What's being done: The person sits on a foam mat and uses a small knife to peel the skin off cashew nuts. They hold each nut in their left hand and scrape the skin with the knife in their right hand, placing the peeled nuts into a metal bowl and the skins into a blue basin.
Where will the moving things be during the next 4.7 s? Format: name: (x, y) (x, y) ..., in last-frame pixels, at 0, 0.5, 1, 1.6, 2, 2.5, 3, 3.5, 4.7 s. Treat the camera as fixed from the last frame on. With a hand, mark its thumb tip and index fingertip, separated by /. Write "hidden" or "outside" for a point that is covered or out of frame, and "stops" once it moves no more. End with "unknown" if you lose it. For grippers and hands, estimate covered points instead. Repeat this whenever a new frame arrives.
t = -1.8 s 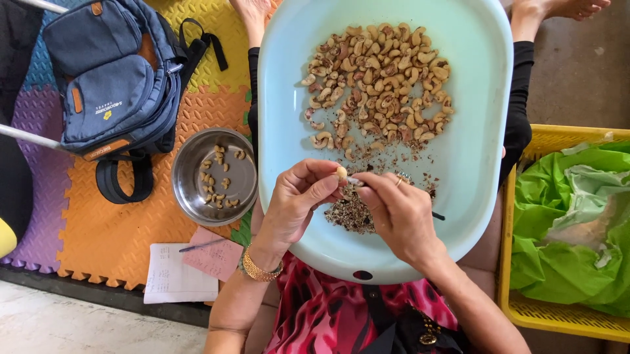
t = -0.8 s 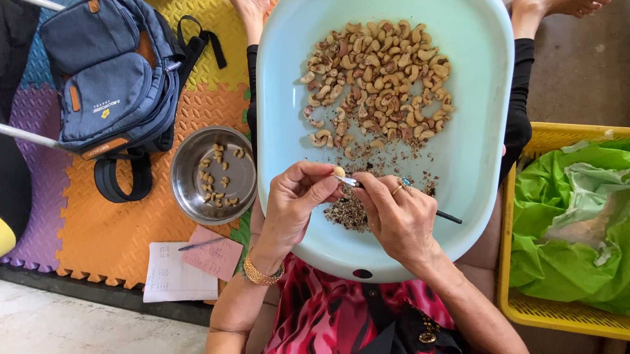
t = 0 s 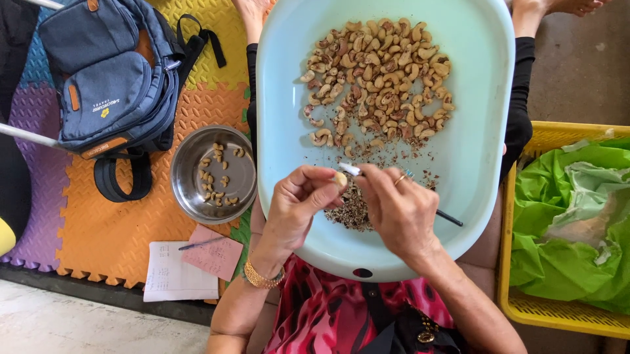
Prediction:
small black-handled knife: (400, 195) (396, 199) (393, 191) (390, 188) (398, 195) (400, 199) (405, 192) (421, 187) (411, 184)
cashew nut: (340, 180) (337, 168) (345, 178) (350, 180) (344, 174) (341, 173) (334, 182) (224, 171) hidden
cashew nut: (324, 134) (324, 134) (324, 134) (324, 134) (324, 134) (324, 134) (324, 134) (324, 134) (343, 138)
left hand: (335, 185)/(333, 172) (333, 176)/(330, 163) (336, 182)/(338, 170) (344, 187)/(347, 170) (346, 188)/(340, 167) (340, 189)/(329, 172) (336, 196)/(325, 181) (228, 175)/(222, 173) (343, 144)/(346, 133)
right hand: (366, 175)/(360, 166) (359, 187)/(355, 175) (361, 179)/(355, 167) (368, 179)/(360, 172) (368, 185)/(357, 172) (363, 188)/(356, 177) (378, 177)/(368, 166) (412, 178)/(400, 162) (397, 174)/(385, 163)

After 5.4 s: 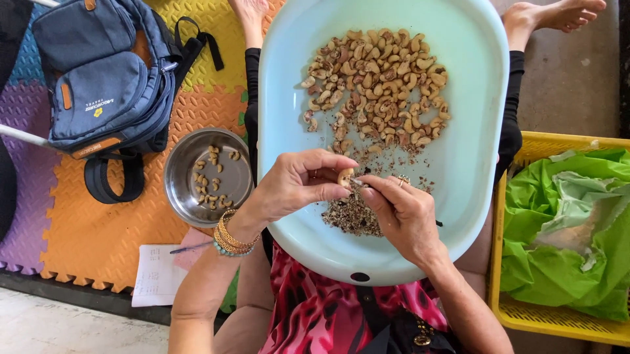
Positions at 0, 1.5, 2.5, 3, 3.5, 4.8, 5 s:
cashew nut: (345, 178) (339, 179) (336, 187) (345, 187) (345, 186) (340, 186) (340, 186)
left hand: (345, 196)/(352, 165) (340, 196)/(345, 168) (333, 200)/(340, 177) stops

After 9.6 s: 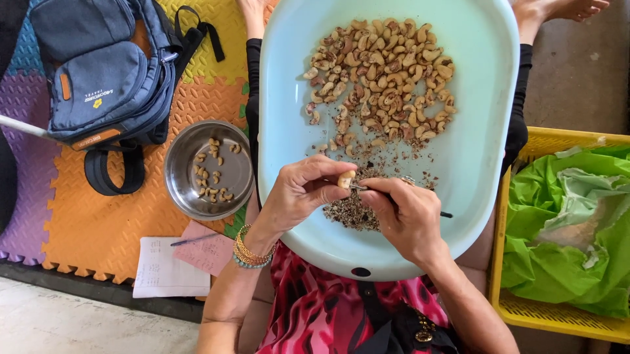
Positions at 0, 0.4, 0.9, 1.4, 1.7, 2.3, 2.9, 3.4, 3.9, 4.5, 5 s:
cashew nut: (345, 179) (343, 177) (343, 183) (351, 191) (338, 185) (330, 188) (339, 185) (338, 187) (339, 182) (347, 187) (349, 195)
left hand: (348, 192)/(352, 165) (347, 196)/(347, 168) (344, 200)/(346, 174) (348, 207)/(356, 181) (327, 187)/(346, 178) (321, 195)/(337, 175) (330, 192)/(345, 174) (328, 194)/(344, 179) (329, 186)/(346, 176) (336, 186)/(353, 186) (339, 195)/(353, 193)
right hand: (368, 189)/(363, 183) (364, 188)/(362, 182) (373, 181)/(368, 173) (361, 186)/(364, 174) (375, 184)/(373, 180) (361, 196)/(349, 184) (359, 199)/(354, 189) (362, 195)/(358, 184) (362, 190)/(357, 178) (359, 189)/(355, 176) (374, 187)/(367, 176)

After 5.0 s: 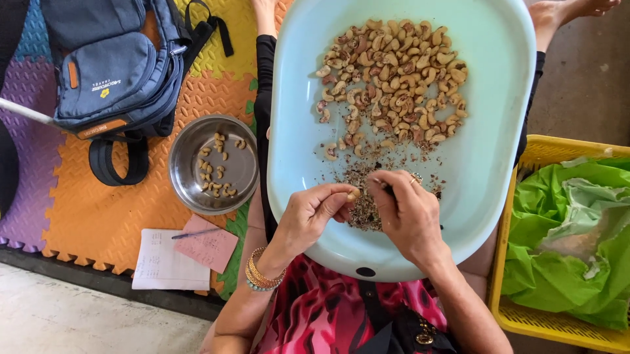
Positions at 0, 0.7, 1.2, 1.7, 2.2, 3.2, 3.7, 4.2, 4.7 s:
small black-handled knife: (400, 200) (394, 211) (402, 202) (410, 199) (400, 198) (406, 204) (408, 206) stops
cashew nut: (330, 150) (330, 150) (330, 150) (344, 160) (364, 174) (349, 182) stops
left hand: (342, 194)/(356, 192) (356, 207)/(358, 183) (233, 164)/(228, 148) (331, 156)/(336, 142) (360, 172)/(368, 167) (350, 200)/(356, 166) (352, 199)/(358, 170) (354, 200)/(357, 170) (356, 203)/(358, 171)
right hand: (378, 187)/(371, 176) (364, 205)/(355, 193) (378, 190)/(377, 182) (391, 187)/(385, 178) (372, 189)/(375, 175) (373, 198)/(363, 188) (369, 197)/(362, 188) stops

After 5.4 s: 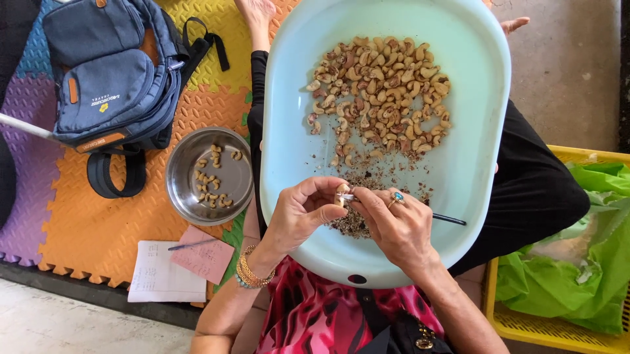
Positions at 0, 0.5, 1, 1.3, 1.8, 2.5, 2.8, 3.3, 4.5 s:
small black-handled knife: (402, 208) (421, 231) (412, 216) (399, 215) (403, 216) (404, 209) stops
cashew nut: (342, 194) (375, 196) (351, 192) (348, 199) (350, 200) (350, 192) stops
left hand: (347, 215)/(343, 186) (375, 214)/(379, 184) (351, 214)/(356, 181) (351, 219)/(353, 185) (353, 224)/(353, 191) (347, 212)/(350, 181) (348, 214)/(349, 183) (349, 214)/(350, 184) (350, 209)/(356, 180)
right hand: (360, 198)/(355, 192) (400, 216)/(400, 197) (391, 211)/(377, 194) (372, 208)/(362, 195) (369, 208)/(363, 195) (379, 202)/(367, 190) (378, 200)/(368, 189) (378, 202)/(371, 189) (376, 196)/(370, 191)

